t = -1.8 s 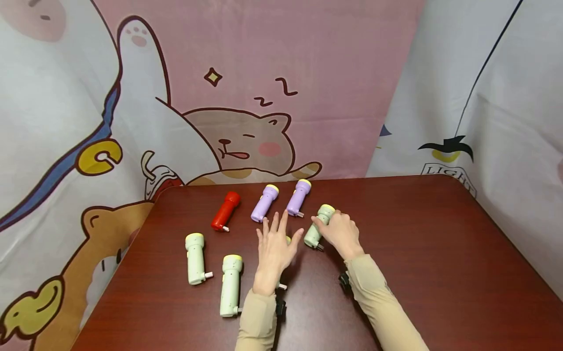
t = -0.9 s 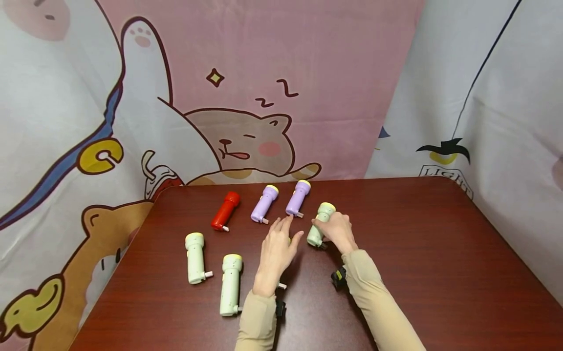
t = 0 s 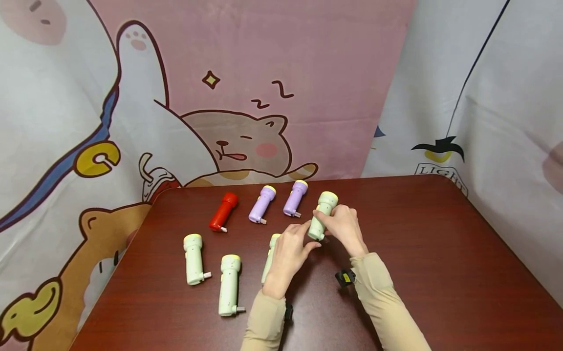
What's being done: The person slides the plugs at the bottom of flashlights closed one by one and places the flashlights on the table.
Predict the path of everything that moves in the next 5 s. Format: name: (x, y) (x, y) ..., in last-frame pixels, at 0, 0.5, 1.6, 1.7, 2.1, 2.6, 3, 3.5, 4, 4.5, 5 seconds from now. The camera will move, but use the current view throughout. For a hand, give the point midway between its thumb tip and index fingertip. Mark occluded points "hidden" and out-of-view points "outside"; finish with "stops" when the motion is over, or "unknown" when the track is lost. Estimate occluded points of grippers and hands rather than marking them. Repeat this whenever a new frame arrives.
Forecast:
pale green flashlight: (322, 215) (325, 215) (326, 215) (326, 216) (327, 215) (328, 216) (328, 216) (327, 217) (355, 214) (380, 214) (393, 216)
left hand: (319, 233) (321, 232) (321, 233) (321, 233) (320, 233) (320, 232) (321, 233) (323, 232) (315, 227) (298, 229) (292, 231)
right hand: (322, 219) (325, 219) (325, 220) (325, 220) (326, 220) (327, 221) (328, 220) (330, 217) (358, 212) (383, 212) (396, 213)

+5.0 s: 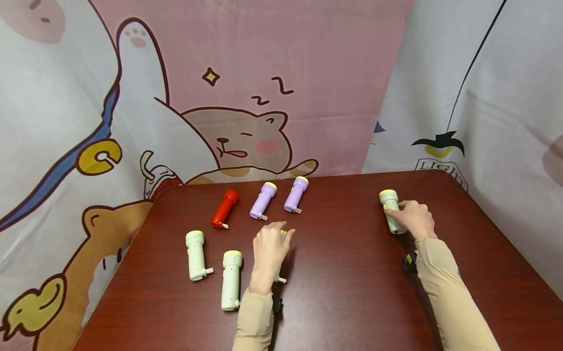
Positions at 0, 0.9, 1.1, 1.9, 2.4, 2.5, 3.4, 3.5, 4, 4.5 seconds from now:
pale green flashlight: (278, 256) (278, 256) (278, 256) (281, 256) (285, 245) (286, 242) (289, 225) (289, 225) (298, 225) (300, 223)
left hand: (293, 227) (286, 234) (285, 240) (285, 252) (289, 243) (289, 241) (289, 219) (289, 219) (296, 219) (298, 217)
right hand: (396, 209) (396, 206) (397, 206) (383, 209) (369, 209) (366, 210) (331, 225) (328, 227) (319, 234) (315, 238)

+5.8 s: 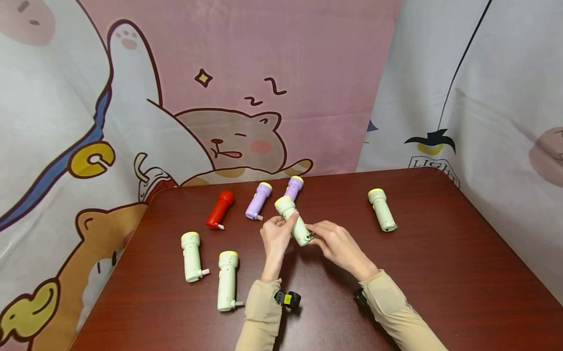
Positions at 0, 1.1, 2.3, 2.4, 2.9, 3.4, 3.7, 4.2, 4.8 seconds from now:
pale green flashlight: (294, 220) (296, 221) (296, 221) (296, 221) (297, 220) (299, 220) (299, 220) (301, 219) (308, 220)
left hand: (297, 216) (298, 217) (300, 216) (300, 216) (300, 216) (301, 216) (301, 216) (304, 215) (311, 216)
right hand: (310, 235) (312, 235) (312, 236) (312, 236) (312, 236) (314, 236) (314, 236) (316, 237) (335, 226)

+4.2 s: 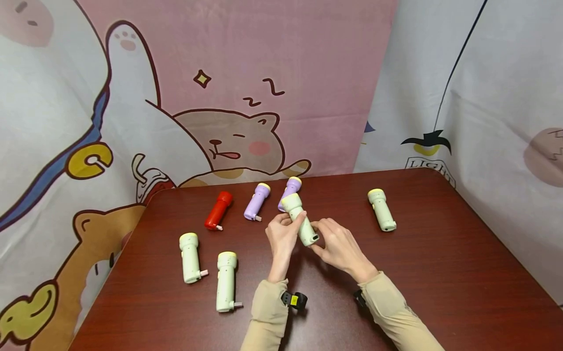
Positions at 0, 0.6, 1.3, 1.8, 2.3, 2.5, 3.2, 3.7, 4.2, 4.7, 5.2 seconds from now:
pale green flashlight: (300, 219) (307, 220) (315, 220) (338, 211) (354, 209) stops
left hand: (303, 215) (309, 216) (318, 215) (343, 209) (360, 205) (364, 205) (362, 205) (360, 206) (337, 195) (300, 185) (293, 194)
right hand: (314, 237) (333, 226) (384, 204) (384, 208) stops

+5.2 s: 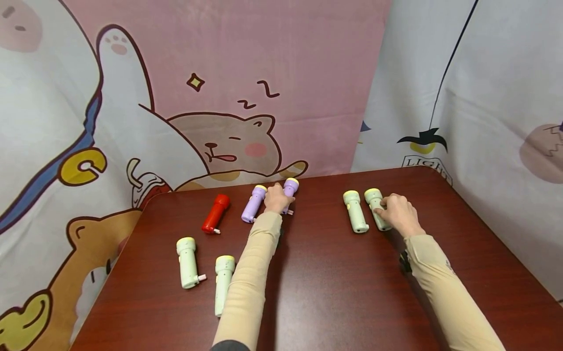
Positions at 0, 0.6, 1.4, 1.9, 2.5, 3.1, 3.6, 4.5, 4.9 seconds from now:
purple flashlight: (288, 195) (285, 197) (287, 198) (292, 200) (290, 206) (292, 206) (295, 206) stops
left hand: (290, 196) (290, 199) (291, 198) (294, 201) (292, 206) (294, 207) (298, 206) stops
right hand: (382, 209) (383, 207) (384, 207) (383, 207) (382, 204) (341, 203) (317, 215) (312, 222) (311, 223)

